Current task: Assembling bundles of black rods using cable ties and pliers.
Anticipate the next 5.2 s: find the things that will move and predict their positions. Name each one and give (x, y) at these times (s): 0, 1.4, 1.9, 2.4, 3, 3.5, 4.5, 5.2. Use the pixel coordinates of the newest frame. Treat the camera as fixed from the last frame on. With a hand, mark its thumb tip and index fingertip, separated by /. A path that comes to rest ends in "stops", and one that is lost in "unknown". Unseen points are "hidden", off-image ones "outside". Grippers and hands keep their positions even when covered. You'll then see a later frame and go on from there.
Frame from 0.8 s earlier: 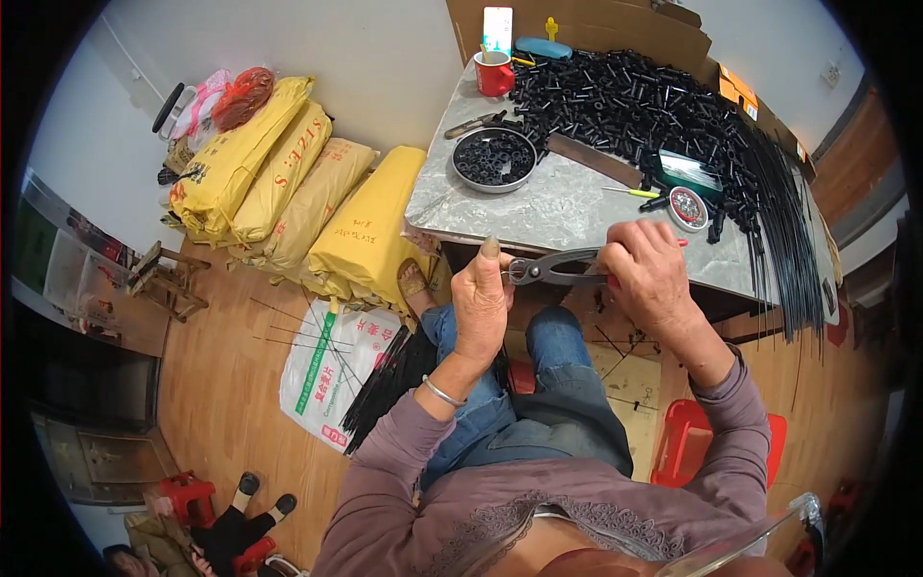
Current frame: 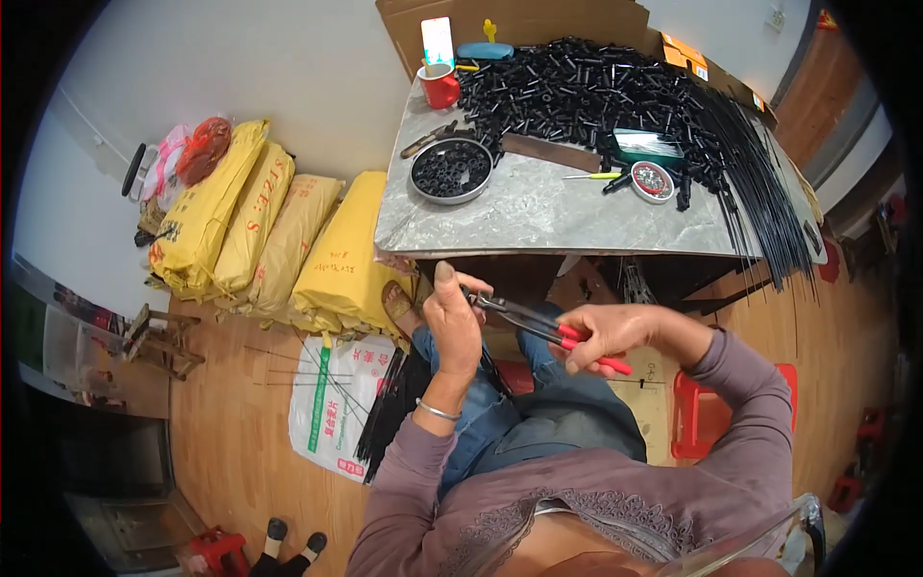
red-handled pliers: (545, 327) (550, 340) (545, 345) (545, 333) (633, 163) (597, 173) (465, 268) (480, 268)
bundle of black rods: (487, 364) (482, 368) (480, 365) (488, 348) (509, 337) (510, 339) (453, 368) (459, 363)
left hand: (437, 264)/(487, 293) (452, 277)/(498, 314) (456, 277)/(498, 319) (442, 279)/(479, 298) (463, 262)/(502, 290) (484, 294)/(518, 275) (418, 312)/(443, 287) (431, 309)/(454, 285)
right hand: (569, 364)/(564, 353) (557, 362)/(555, 374) (552, 365)/(549, 376) (553, 328)/(563, 326) (639, 175)/(647, 172) (577, 195)/(586, 215) (443, 298)/(453, 311) (453, 296)/(462, 309)

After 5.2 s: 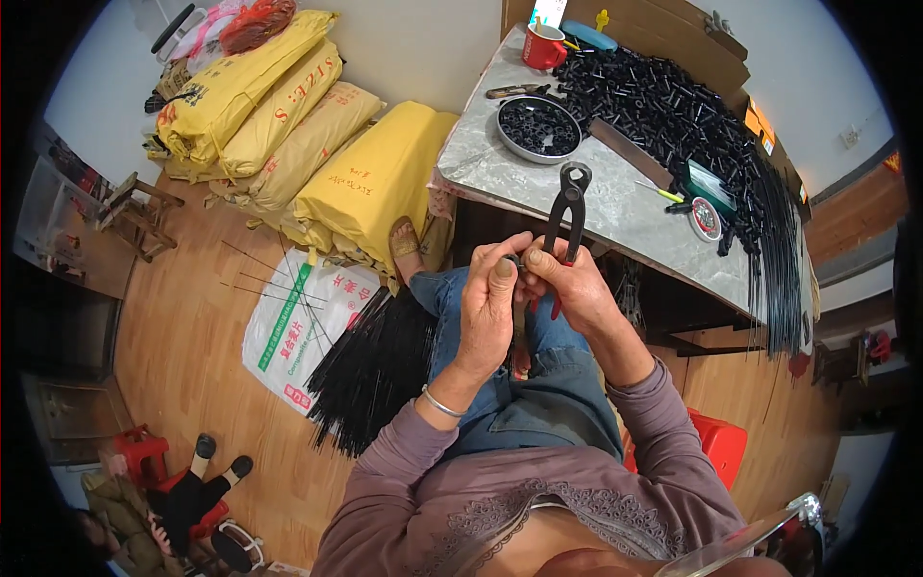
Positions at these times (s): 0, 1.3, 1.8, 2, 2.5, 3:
red-handled pliers: (564, 235) (576, 327) (579, 315) (593, 318) (594, 320) (669, 241)
bundle of black rods: (512, 325) (509, 324) (511, 343) (509, 346) (535, 326) (265, 242)
left hand: (507, 259)/(528, 242) (485, 235)/(529, 278) (495, 236)/(530, 279) (494, 233)/(531, 279) (519, 241)/(546, 277) (166, 139)/(183, 142)
right hand: (527, 253)/(528, 269) (570, 354)/(546, 336) (565, 336)/(569, 334) (576, 340)/(570, 337) (574, 339)/(580, 335) (650, 245)/(673, 240)

